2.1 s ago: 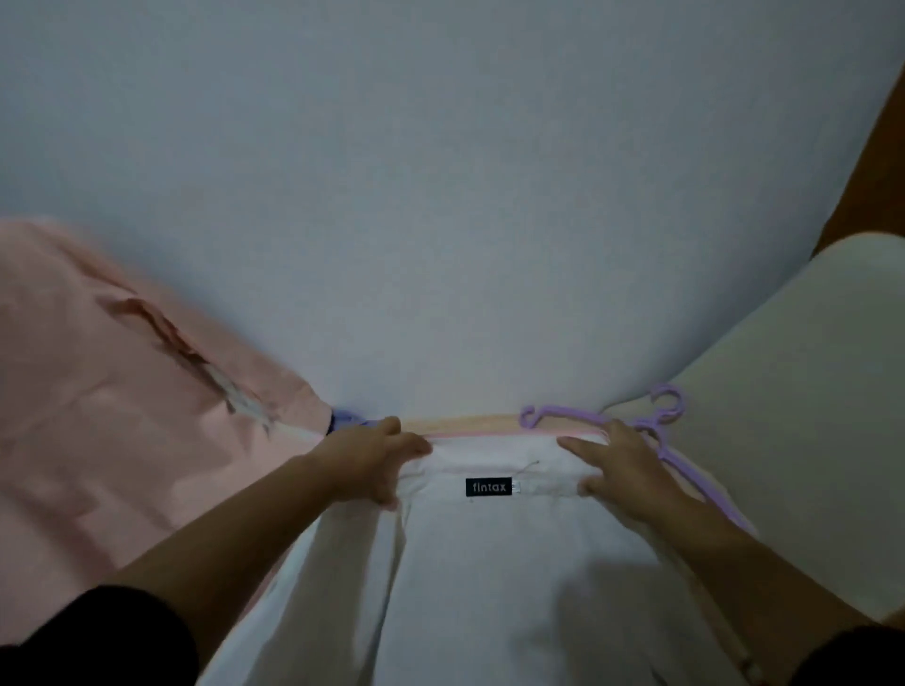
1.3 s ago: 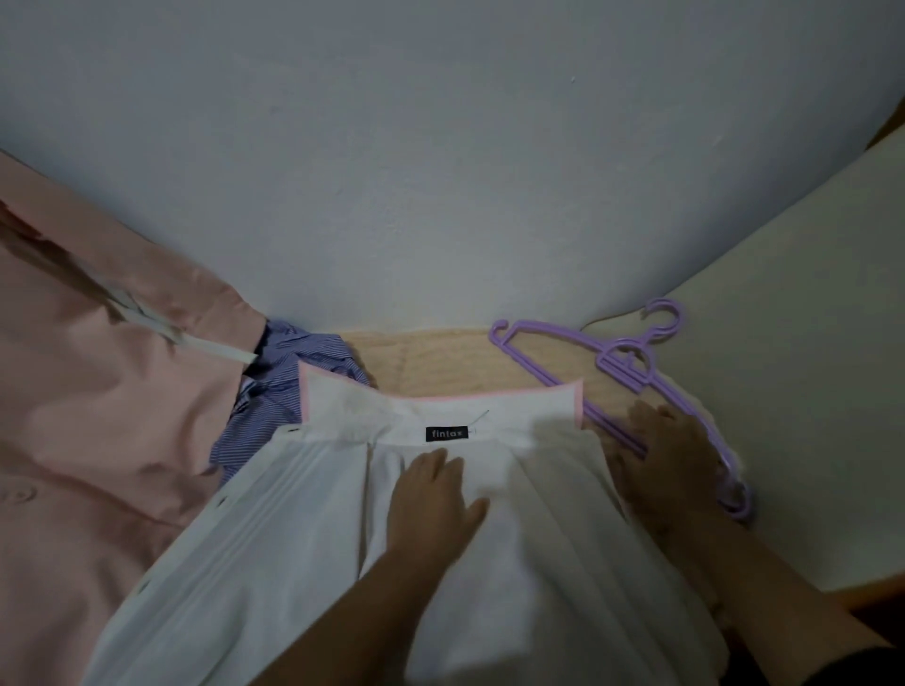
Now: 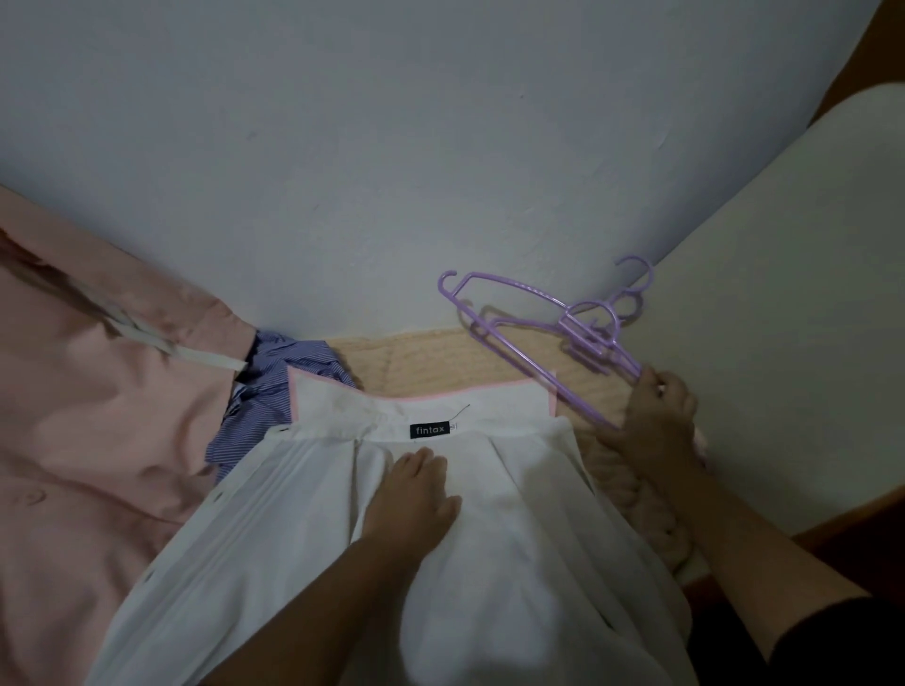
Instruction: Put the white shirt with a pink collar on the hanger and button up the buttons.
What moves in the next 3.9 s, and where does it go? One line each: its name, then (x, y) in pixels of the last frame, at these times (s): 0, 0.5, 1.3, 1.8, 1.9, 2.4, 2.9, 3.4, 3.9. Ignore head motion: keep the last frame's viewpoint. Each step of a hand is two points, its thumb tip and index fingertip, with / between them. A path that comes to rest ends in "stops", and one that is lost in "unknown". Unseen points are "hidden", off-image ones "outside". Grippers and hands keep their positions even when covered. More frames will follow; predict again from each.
white shirt with pink collar: (431, 566) (426, 588) (432, 585) (430, 598) (425, 595) (400, 585) (415, 559) (418, 556) (409, 541)
purple plastic hanger: (587, 337) (478, 421) (481, 439) (451, 429) (430, 417) (413, 432) (414, 439) (412, 437) (393, 381)
left hand: (457, 488)/(444, 452) (326, 501)/(317, 477) (316, 456)/(315, 439) (376, 428)/(366, 377) (372, 420)/(366, 371) (368, 461)/(344, 417) (403, 508)/(401, 412) (402, 496)/(392, 422) (400, 443)/(379, 373)
right hand: (586, 425)/(644, 392) (529, 517)/(545, 420) (532, 517)/(539, 422) (503, 505)/(515, 407) (470, 498)/(493, 403) (453, 507)/(475, 413) (527, 455)/(528, 434) (540, 448)/(537, 421) (453, 397)/(456, 348)

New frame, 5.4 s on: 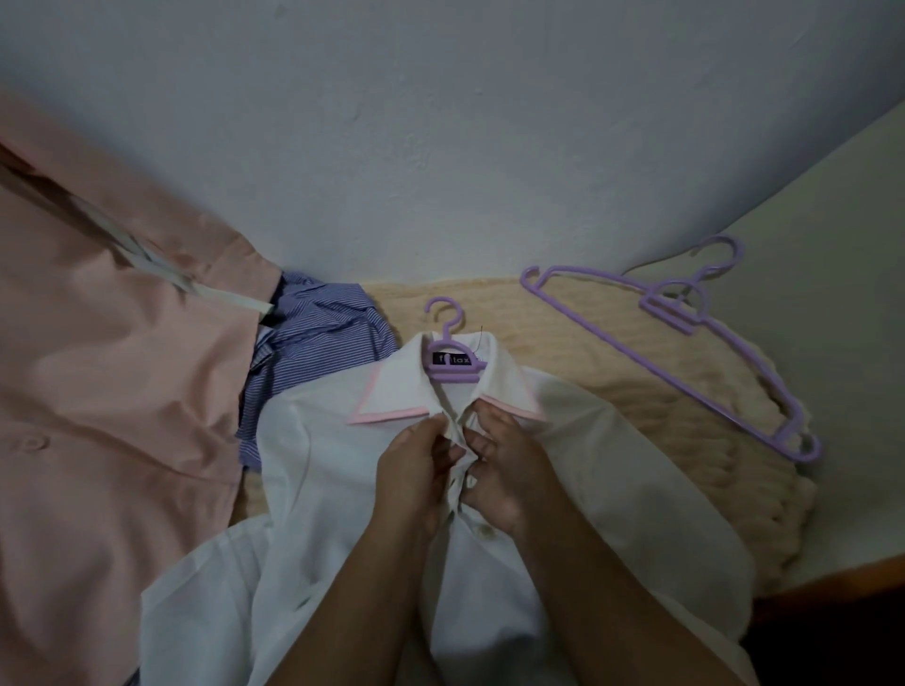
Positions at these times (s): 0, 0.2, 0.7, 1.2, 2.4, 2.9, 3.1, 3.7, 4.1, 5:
white shirt with pink collar: (455, 530) (454, 536) (458, 543) (457, 536) (461, 557) (453, 590) stops
left hand: (447, 424)/(460, 433) (451, 421)/(465, 429) (458, 418)/(475, 425) (457, 422)/(475, 426) (455, 485)/(463, 492) (446, 528)/(442, 575) (451, 524)/(450, 545) (436, 512)/(432, 547) (449, 533)/(459, 529) (452, 532)/(460, 543)
right hand: (475, 408)/(448, 405) (466, 413)/(456, 418) (480, 406)/(473, 400) (481, 410)/(469, 402) (477, 508)/(488, 471) (472, 523)/(465, 515) (461, 519)/(460, 524) (464, 522)/(460, 537) (468, 524)/(460, 518) (473, 523)/(460, 506)

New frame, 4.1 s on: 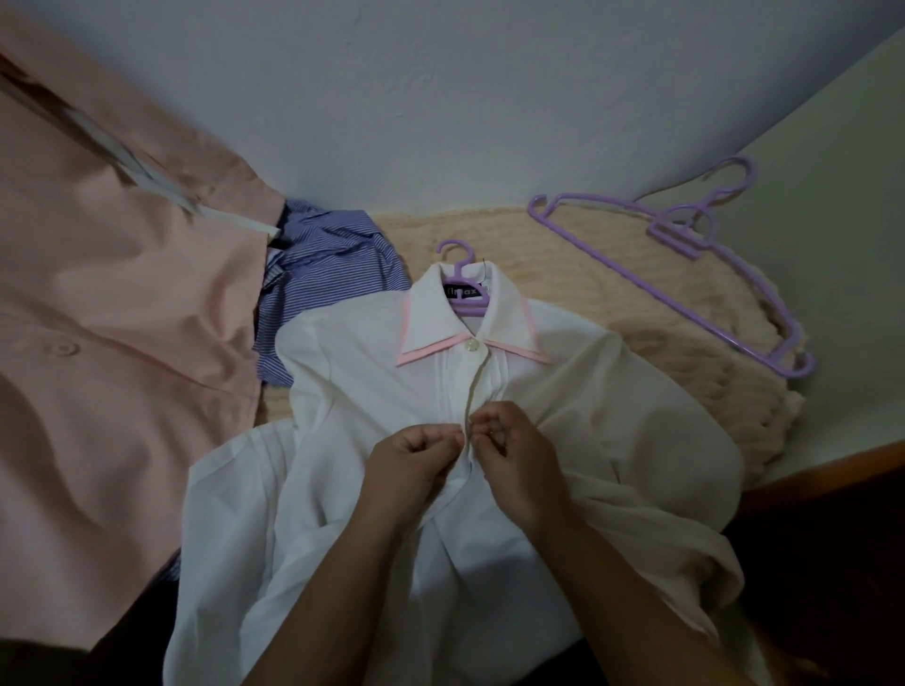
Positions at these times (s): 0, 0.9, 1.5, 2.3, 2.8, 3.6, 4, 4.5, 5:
white shirt with pink collar: (462, 484) (462, 485) (462, 487) (460, 462) (465, 431) (470, 452) (468, 454) (465, 465) (466, 471)
purple plastic hanger: (465, 298) (465, 298) (465, 298) (464, 292) (465, 260) stops
left hand: (458, 437)/(467, 435) (461, 436)/(468, 446) (470, 439)/(473, 445) (413, 364)/(428, 386) (428, 338)/(437, 340) (472, 420)/(461, 382) (461, 416)/(441, 379) (453, 438)/(439, 410) (475, 450)/(449, 420)
right hand: (475, 429)/(468, 423) (480, 430)/(468, 415) (478, 430)/(467, 417) (481, 365)/(464, 361) (501, 341)/(484, 326) (514, 411)/(493, 405) (486, 426)/(483, 409) (483, 435)/(471, 426) (480, 431)/(471, 422)

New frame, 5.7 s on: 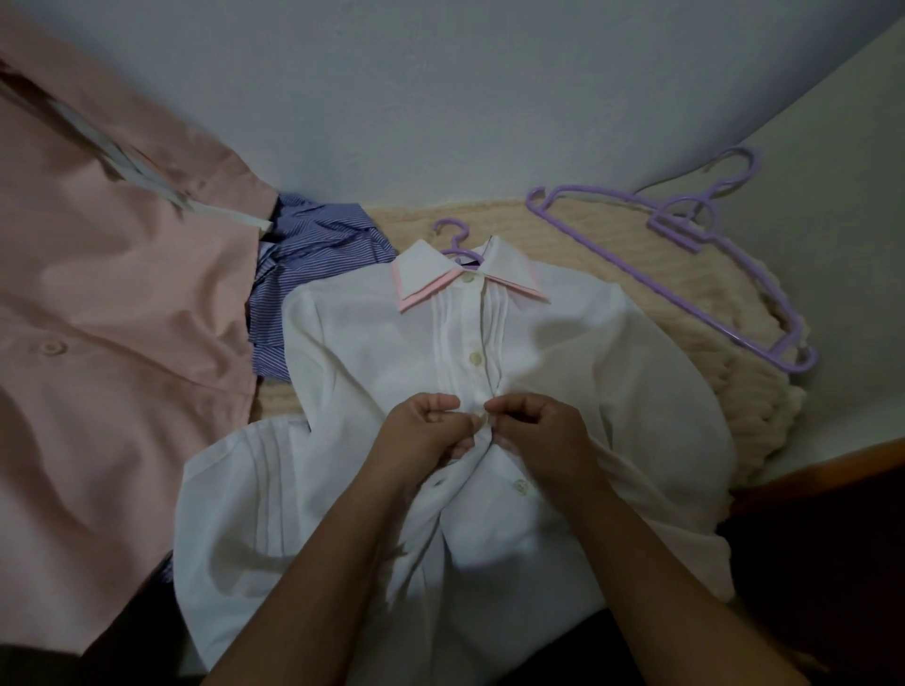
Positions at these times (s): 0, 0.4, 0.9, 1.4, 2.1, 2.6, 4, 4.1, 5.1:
white shirt with pink collar: (467, 464) (468, 462) (465, 459) (464, 437) (479, 466) stops
left hand: (478, 425)/(461, 410) (480, 422)/(481, 432) (470, 406)/(479, 416) (468, 371)/(462, 391) (484, 472)/(471, 436) (475, 470)/(472, 448) (476, 449)/(464, 432) (477, 450)/(466, 432) (473, 449)/(477, 443)
right hand: (489, 419)/(485, 408) (485, 424)/(481, 411) (477, 406)/(474, 398) (482, 362)/(476, 349) (502, 458)/(486, 436) (506, 463)/(488, 446) (485, 437)/(471, 425) (484, 438)/(474, 422) (481, 444)/(491, 432)

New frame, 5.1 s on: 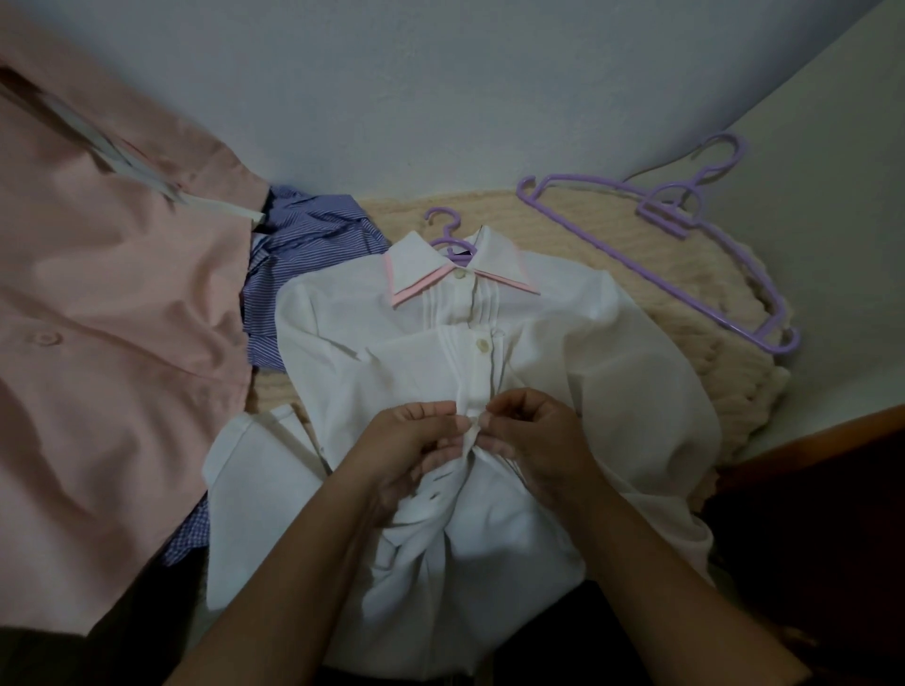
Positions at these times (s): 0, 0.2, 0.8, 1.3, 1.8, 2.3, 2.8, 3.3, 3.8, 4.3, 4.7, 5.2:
white shirt with pink collar: (467, 450) (468, 451) (469, 449) (467, 450) (466, 446) (464, 436) (468, 388) (472, 399) (477, 389) (483, 394) stops
left hand: (466, 432)/(470, 427) (483, 439)/(460, 408) (478, 425)/(457, 395) (464, 416)/(448, 395) (447, 404)/(430, 377) (392, 355)/(363, 318) (410, 283)/(395, 221) (454, 367)/(434, 323) (457, 357)/(435, 321) (469, 374)/(440, 344) (472, 373)/(446, 340) (480, 382)/(452, 344)
right hand: (474, 427)/(483, 415) (477, 422)/(487, 406) (482, 421)/(487, 393) (467, 423)/(480, 395) (483, 407)/(491, 373) (510, 342)/(517, 320) (506, 266)/(525, 239) (484, 376)/(505, 336) (504, 358)/(518, 325) (488, 369)/(507, 347) (487, 376)/(508, 355) (493, 372)/(495, 363)

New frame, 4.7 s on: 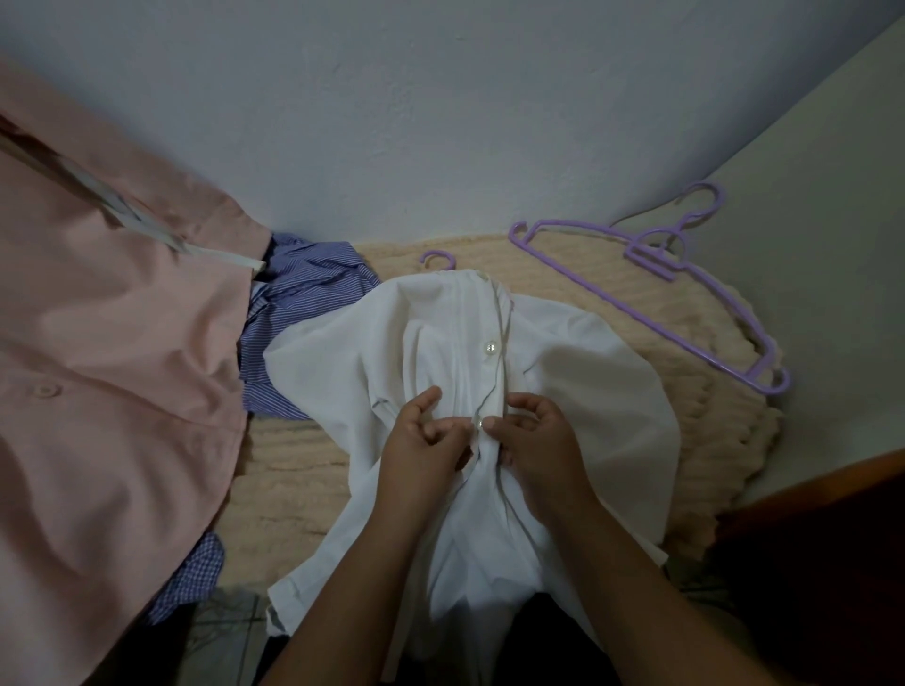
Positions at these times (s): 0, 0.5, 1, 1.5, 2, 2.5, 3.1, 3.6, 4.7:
left hand: (465, 419)/(439, 385) (472, 428)/(445, 389) (482, 435)/(454, 393) (471, 444)/(455, 430) (478, 449)/(467, 441) (464, 444)/(463, 441) (449, 451)/(441, 437) (445, 455)/(435, 442) (485, 462)/(474, 444)
right hand: (480, 421)/(500, 400) (486, 417)/(487, 409) (482, 420)/(501, 411) (478, 432)/(506, 429) (486, 441)/(477, 429) (477, 436)/(500, 424) (469, 443)/(491, 424) (495, 456)/(501, 422) (490, 455)/(513, 430)

